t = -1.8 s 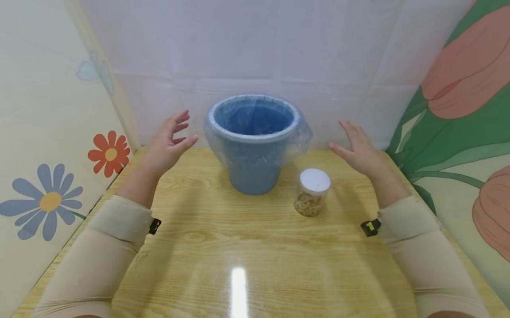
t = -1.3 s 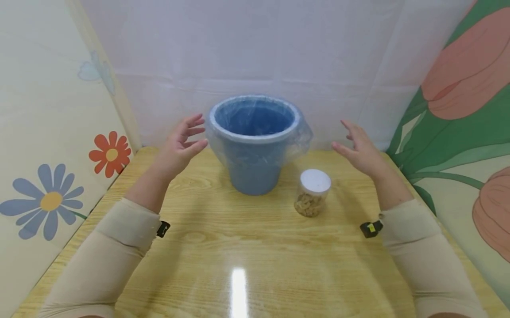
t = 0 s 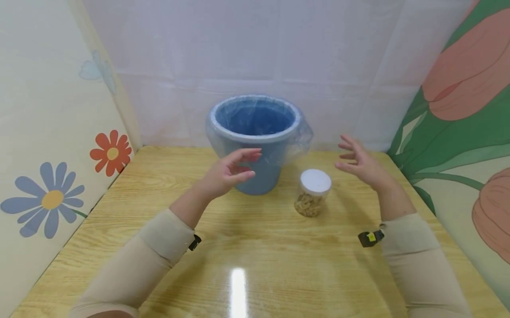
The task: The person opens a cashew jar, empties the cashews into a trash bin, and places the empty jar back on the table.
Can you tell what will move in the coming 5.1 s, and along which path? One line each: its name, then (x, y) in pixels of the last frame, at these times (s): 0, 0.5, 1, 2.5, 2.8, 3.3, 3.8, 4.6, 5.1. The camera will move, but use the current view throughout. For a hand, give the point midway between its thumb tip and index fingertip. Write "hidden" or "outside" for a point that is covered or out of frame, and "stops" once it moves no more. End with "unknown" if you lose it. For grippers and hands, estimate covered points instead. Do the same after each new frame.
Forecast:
white round jar lid: (316, 181) (316, 181) (316, 181) (315, 181) (316, 182) (316, 181) (318, 180) (321, 172) (319, 169)
left hand: (249, 162) (269, 169) (286, 174) (301, 183) (301, 184) (299, 188) (300, 188) (305, 181) (303, 179)
right hand: (329, 148) (326, 155) (324, 163) (310, 186) (308, 188) (308, 191) (311, 190) (314, 182) (312, 181)

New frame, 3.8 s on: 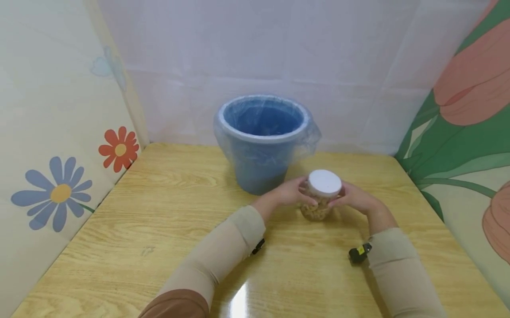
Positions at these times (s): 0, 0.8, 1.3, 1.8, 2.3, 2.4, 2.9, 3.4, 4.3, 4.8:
clear plastic cashew jar: (319, 203) (324, 198) (322, 196) (314, 192) (300, 187) (297, 185) (291, 181) (291, 178) (294, 180) (295, 182)
white round jar lid: (325, 182) (329, 174) (327, 171) (319, 166) (303, 161) (301, 159) (291, 154) (290, 151) (288, 154) (287, 157)
left hand: (306, 189) (312, 183) (311, 181) (301, 175) (287, 176) (285, 175) (277, 172) (276, 170) (273, 170) (268, 163)
right hand: (317, 191) (322, 184) (319, 183) (311, 178) (298, 176) (294, 174) (284, 170) stops

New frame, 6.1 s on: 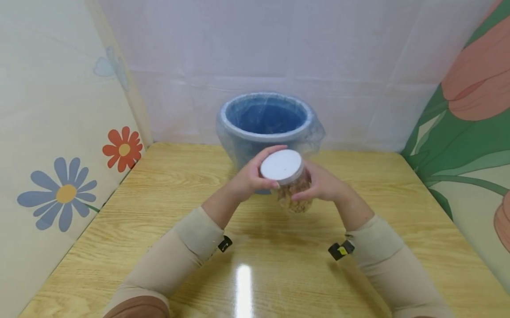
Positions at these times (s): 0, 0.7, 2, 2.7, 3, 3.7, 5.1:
left hand: (274, 164) (276, 162) (271, 164) (270, 159) stops

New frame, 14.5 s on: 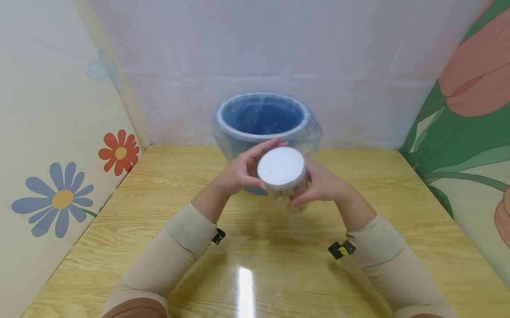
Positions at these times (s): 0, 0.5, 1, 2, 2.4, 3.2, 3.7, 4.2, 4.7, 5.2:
clear plastic cashew jar: (288, 193) (288, 190) (288, 188) (288, 184) (290, 182) (307, 172) (315, 165) stops
white round jar lid: (281, 166) (278, 165) (278, 163) (272, 160) (269, 162) (256, 169) (257, 186) (256, 194) (257, 202) (255, 213)
left hand: (265, 161) (266, 162) (267, 162) (260, 159) (258, 161) (246, 169) (247, 186) (247, 195) (248, 202) (247, 211)
right hand: (279, 180) (276, 178) (275, 176) (275, 177) (276, 175) (295, 168) (304, 161) stops

